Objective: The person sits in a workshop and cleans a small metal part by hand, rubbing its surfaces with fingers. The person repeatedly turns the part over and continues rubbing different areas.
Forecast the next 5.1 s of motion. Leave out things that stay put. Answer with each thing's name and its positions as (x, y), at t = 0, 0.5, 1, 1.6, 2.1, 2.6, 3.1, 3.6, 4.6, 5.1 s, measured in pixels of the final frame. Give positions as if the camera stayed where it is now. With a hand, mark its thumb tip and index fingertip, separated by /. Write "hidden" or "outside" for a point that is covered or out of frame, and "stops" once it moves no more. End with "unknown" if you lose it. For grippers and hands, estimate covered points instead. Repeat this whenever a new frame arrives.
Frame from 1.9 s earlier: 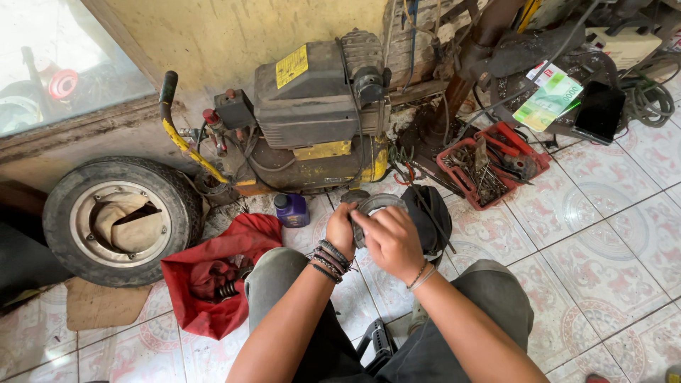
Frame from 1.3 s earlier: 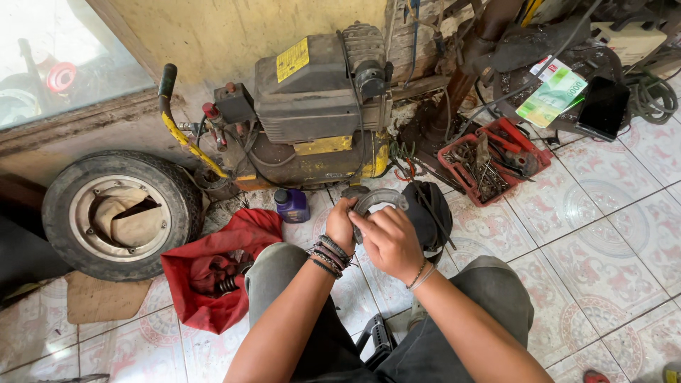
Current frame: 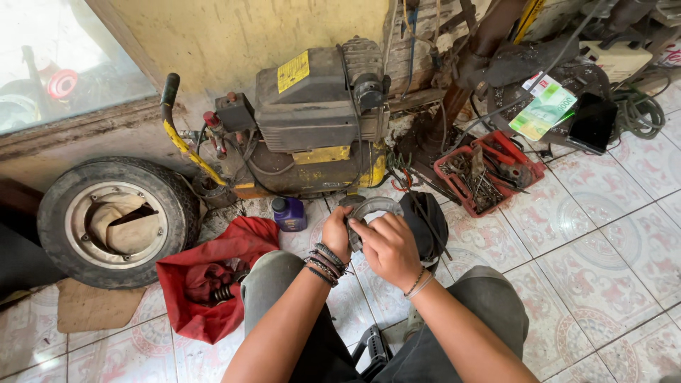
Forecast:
right hand: (371, 238)/(349, 227) (381, 223)/(365, 212) (371, 231)/(357, 220) (381, 221)/(367, 208) (366, 233)/(353, 221) (378, 221)/(362, 208) (365, 236)/(351, 224) (367, 231)/(354, 219) (369, 228)/(355, 217) (365, 232)/(351, 222)

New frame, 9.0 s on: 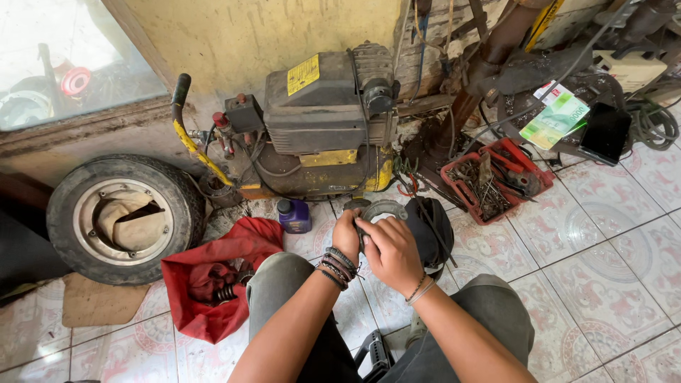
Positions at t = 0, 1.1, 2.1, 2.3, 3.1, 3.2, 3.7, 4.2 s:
right hand: (369, 241)/(357, 228) (371, 239)/(359, 227) (374, 235)/(360, 225) (375, 237)/(359, 228) (379, 238)/(363, 231) (381, 229)/(367, 220) (377, 241)/(358, 234) (380, 232)/(364, 222)

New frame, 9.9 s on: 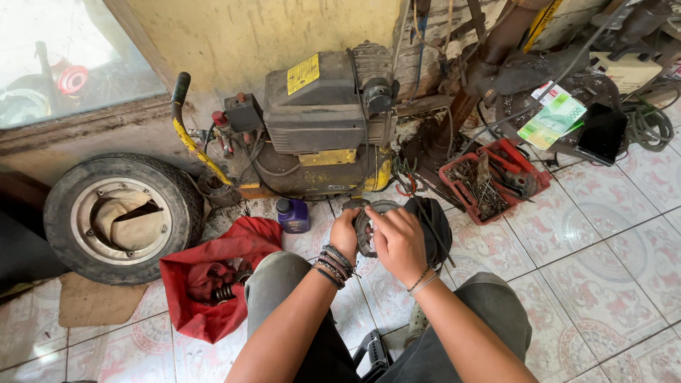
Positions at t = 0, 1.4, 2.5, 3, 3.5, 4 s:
right hand: (381, 229)/(367, 218) (379, 236)/(362, 226) (377, 239)/(356, 229) (381, 232)/(361, 221) stops

